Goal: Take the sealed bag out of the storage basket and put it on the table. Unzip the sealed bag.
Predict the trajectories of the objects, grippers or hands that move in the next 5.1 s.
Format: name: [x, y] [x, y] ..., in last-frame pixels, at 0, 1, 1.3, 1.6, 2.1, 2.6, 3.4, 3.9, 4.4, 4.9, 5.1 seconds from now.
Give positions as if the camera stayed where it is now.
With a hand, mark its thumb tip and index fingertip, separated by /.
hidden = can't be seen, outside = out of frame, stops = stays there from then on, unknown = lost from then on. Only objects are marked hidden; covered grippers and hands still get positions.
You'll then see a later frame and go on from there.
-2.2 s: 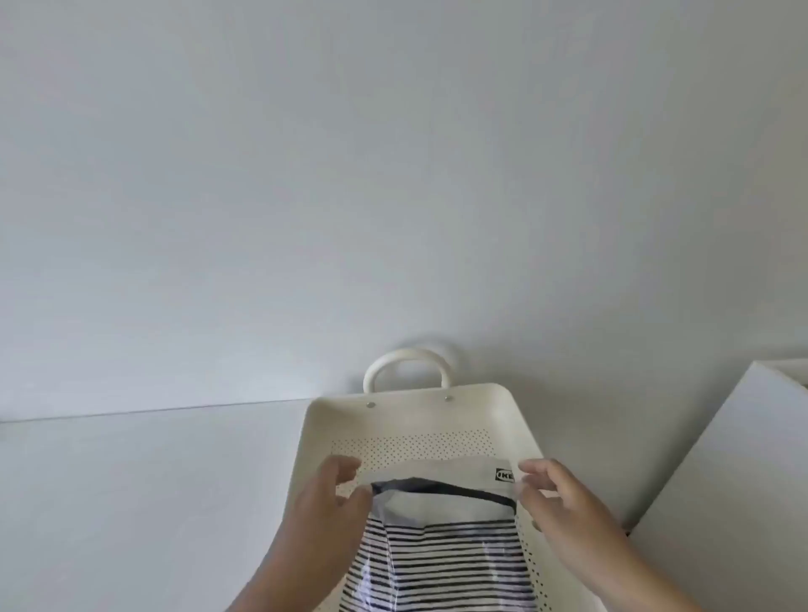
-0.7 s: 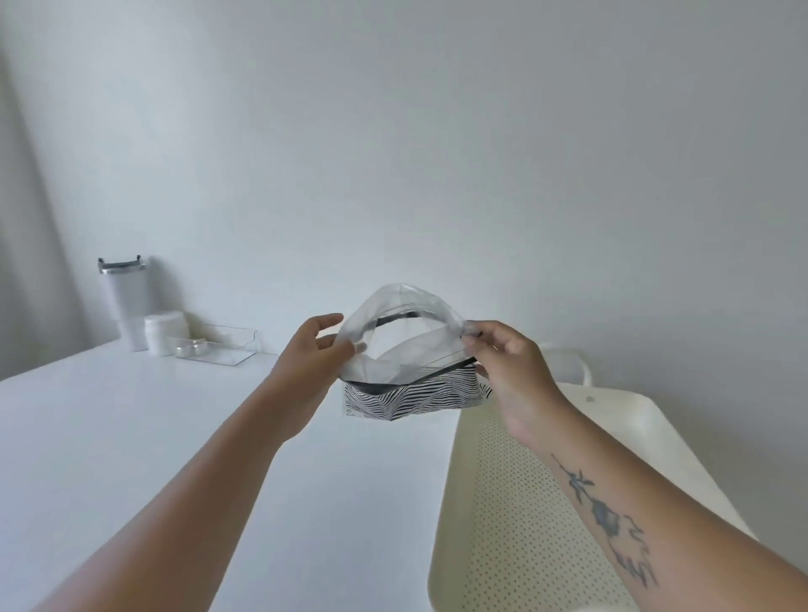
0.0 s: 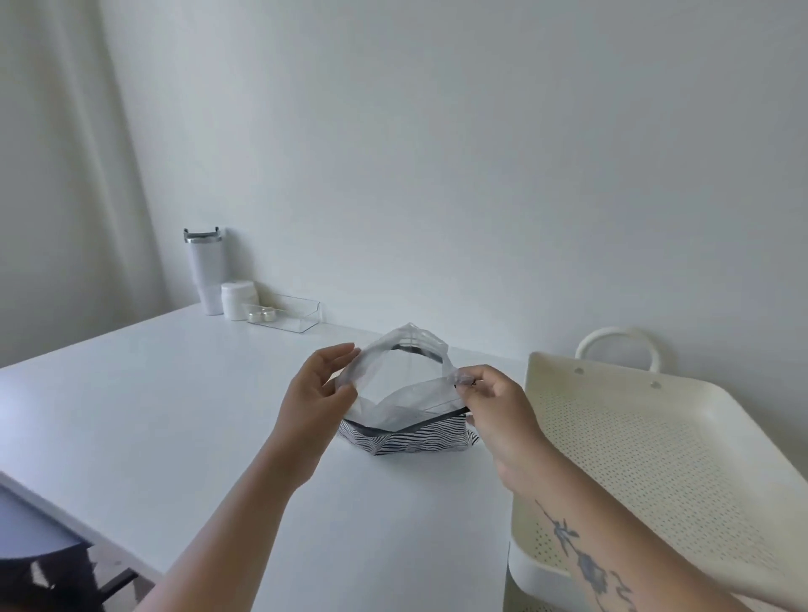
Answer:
clear zip bag with black stripes: [407, 395] [378, 427] [382, 417] [384, 416] [386, 448] [385, 446] [356, 429] [354, 431] [352, 442] [350, 431] [353, 424]
left hand: [348, 393]/[358, 351] [333, 420]/[323, 433] [327, 402]/[315, 407] [304, 421]/[313, 410] [361, 409]/[352, 426] [358, 412]/[352, 412] [317, 443]/[289, 444] [275, 451]/[271, 447] [304, 502]/[303, 464] [287, 471]/[294, 453] [284, 439]/[283, 421]
right hand: [460, 382]/[449, 381] [420, 418]/[421, 411] [437, 410]/[444, 411] [459, 396]/[456, 398] [407, 406]/[412, 419] [431, 413]/[431, 412] [420, 424]/[424, 419] [444, 432]/[434, 415] [450, 442]/[425, 430] [444, 429]/[432, 428] [434, 410]/[432, 412]

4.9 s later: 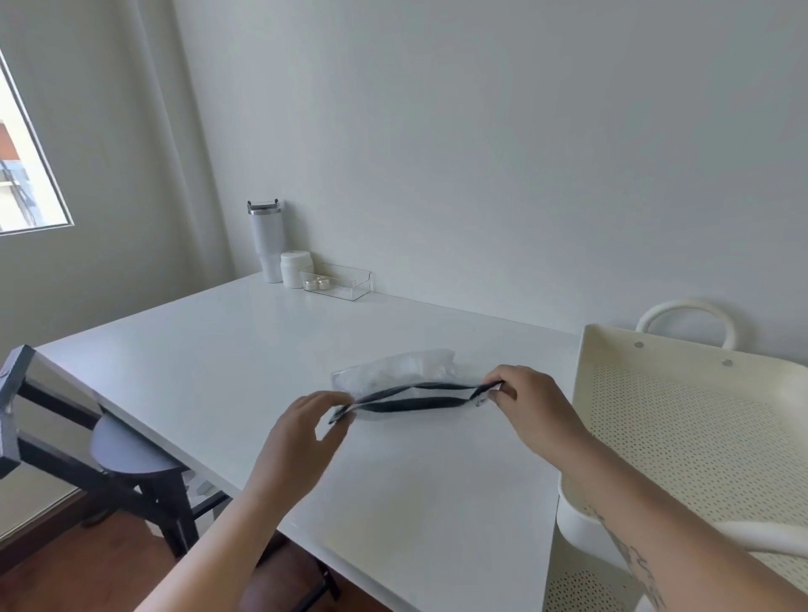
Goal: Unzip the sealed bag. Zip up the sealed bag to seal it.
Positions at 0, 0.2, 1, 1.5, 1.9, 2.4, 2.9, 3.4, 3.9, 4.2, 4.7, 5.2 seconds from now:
clear zip bag with black stripes: [404, 386] [408, 380] [412, 384] [411, 385] [411, 383] [410, 380] [411, 378] [429, 375] [416, 362] stops
left hand: [348, 417]/[354, 402] [346, 388]/[345, 373] [430, 371]/[430, 372] [432, 364]/[432, 370] [435, 366]/[434, 366] [436, 358]/[437, 359] [433, 349]/[438, 355] [455, 341]/[457, 344] [479, 335]/[481, 337] [488, 331]/[489, 332] [486, 329]/[486, 334] [480, 331]/[479, 340]
right hand: [495, 391]/[483, 389] [486, 371]/[484, 373] [466, 377]/[459, 378] [459, 372]/[458, 378] [458, 369]/[450, 377] [463, 354]/[458, 362] [463, 350]/[459, 355] [475, 344]/[472, 350] [496, 338]/[491, 343] stops

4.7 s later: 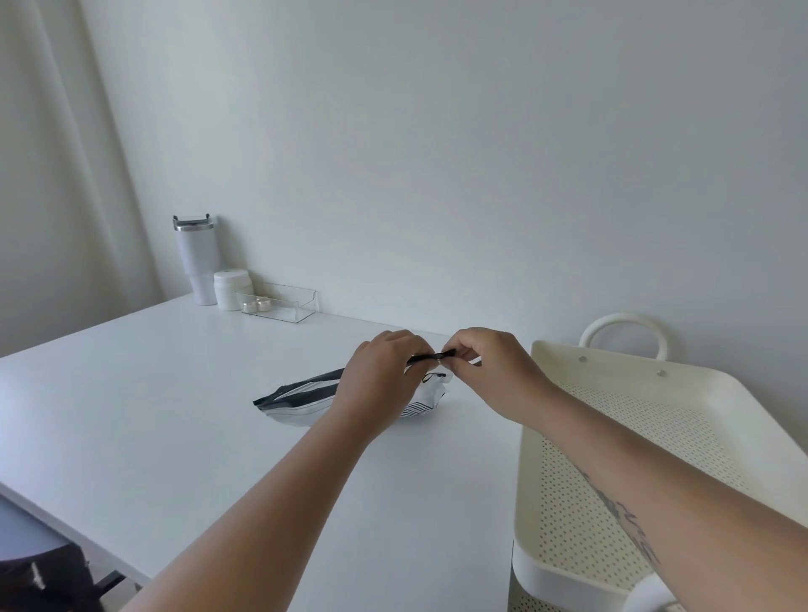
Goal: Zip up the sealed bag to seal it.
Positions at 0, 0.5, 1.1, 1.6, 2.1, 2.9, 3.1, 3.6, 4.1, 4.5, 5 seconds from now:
clear zip bag with black stripes: [357, 395] [360, 392] [374, 400] [396, 400] [398, 406] [395, 408] [394, 403] [400, 408] [406, 406] [407, 411] [399, 411]
left hand: [432, 357]/[433, 362] [426, 359]/[425, 369] [421, 368]/[424, 373] [417, 372]/[421, 375] [418, 376]/[422, 380] [388, 387]/[390, 392] [390, 380]/[392, 386] [395, 393]/[391, 397] [409, 399]/[399, 374] [400, 385]/[400, 393] [379, 389]/[377, 398]
right hand: [446, 359]/[440, 365] [447, 363]/[441, 368] [451, 374]/[448, 373] [448, 370]/[449, 376] [448, 374]/[448, 379] [442, 378]/[442, 382] [445, 376]/[446, 376] [435, 382]/[445, 390] [431, 381]/[435, 392] [419, 386]/[415, 389] [417, 395]/[413, 382]

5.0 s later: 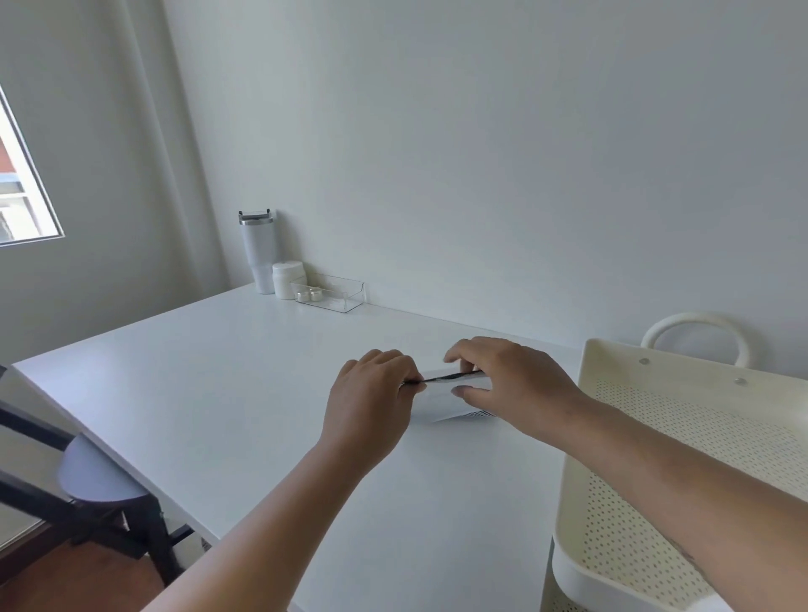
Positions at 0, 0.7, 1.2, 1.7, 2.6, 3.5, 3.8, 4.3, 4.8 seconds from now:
clear zip bag with black stripes: [437, 400] [435, 405] [440, 404] [444, 406] [444, 407] [447, 403] [449, 407] stops
left hand: [418, 378]/[416, 387] [414, 381]/[412, 383] [422, 381]/[423, 381] [430, 384]/[425, 377] [402, 393]/[405, 391] [398, 382]/[397, 384] [408, 388]/[407, 386] [402, 384]/[404, 395] [421, 392]/[414, 382]

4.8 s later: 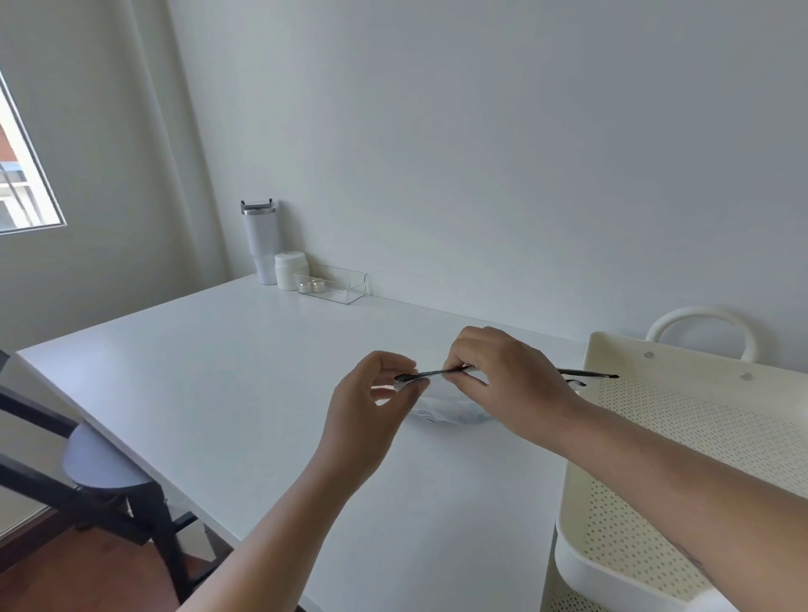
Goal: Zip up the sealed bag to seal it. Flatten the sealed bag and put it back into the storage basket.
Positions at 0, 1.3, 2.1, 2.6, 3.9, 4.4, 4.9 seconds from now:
clear zip bag with black stripes: [454, 399] [457, 401] [459, 401] [457, 405] [422, 451] [420, 455] [428, 448]
left hand: [424, 382]/[417, 372] [424, 378]/[422, 377] [424, 375]/[420, 387] [415, 390]/[421, 386] [398, 417]/[397, 384] [384, 433]/[379, 402] [403, 426]/[385, 404]
right hand: [449, 369]/[453, 378] [451, 365]/[449, 370] [448, 365]/[448, 371] [448, 374]/[447, 381] [431, 400]/[424, 378] [410, 418]/[416, 386] [410, 431]/[418, 400]

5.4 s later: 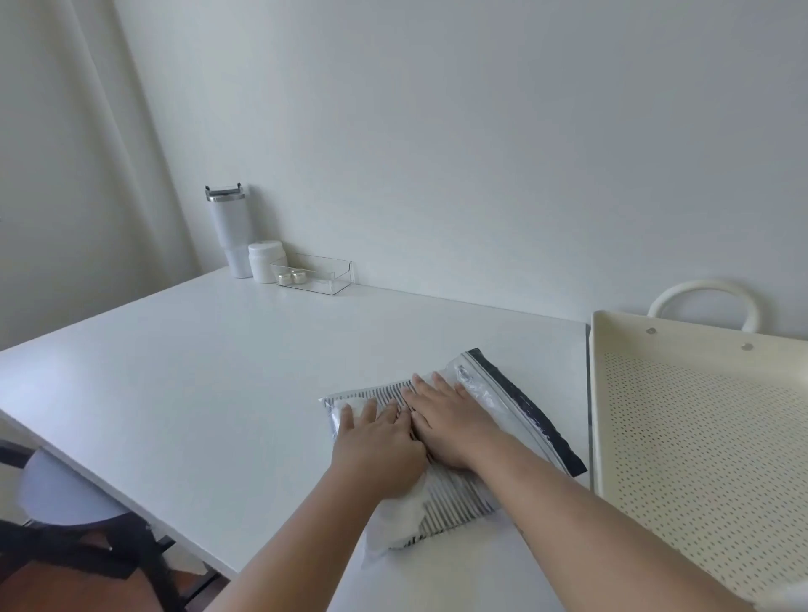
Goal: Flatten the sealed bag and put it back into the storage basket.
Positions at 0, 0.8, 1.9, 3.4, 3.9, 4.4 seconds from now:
clear zip bag with black stripes: [442, 452] [422, 453] [420, 453] [428, 436] [427, 438] [429, 446]
left hand: [412, 433]/[405, 398] [381, 438]/[382, 406] [353, 430]/[363, 402] [368, 418]/[372, 396] [372, 416]/[370, 383] [379, 400]/[369, 391]
right hand: [414, 406]/[403, 380] [398, 425]/[399, 384] [368, 409]/[361, 384] [394, 436]/[388, 401] [419, 408]/[420, 370] [457, 414]/[471, 382]

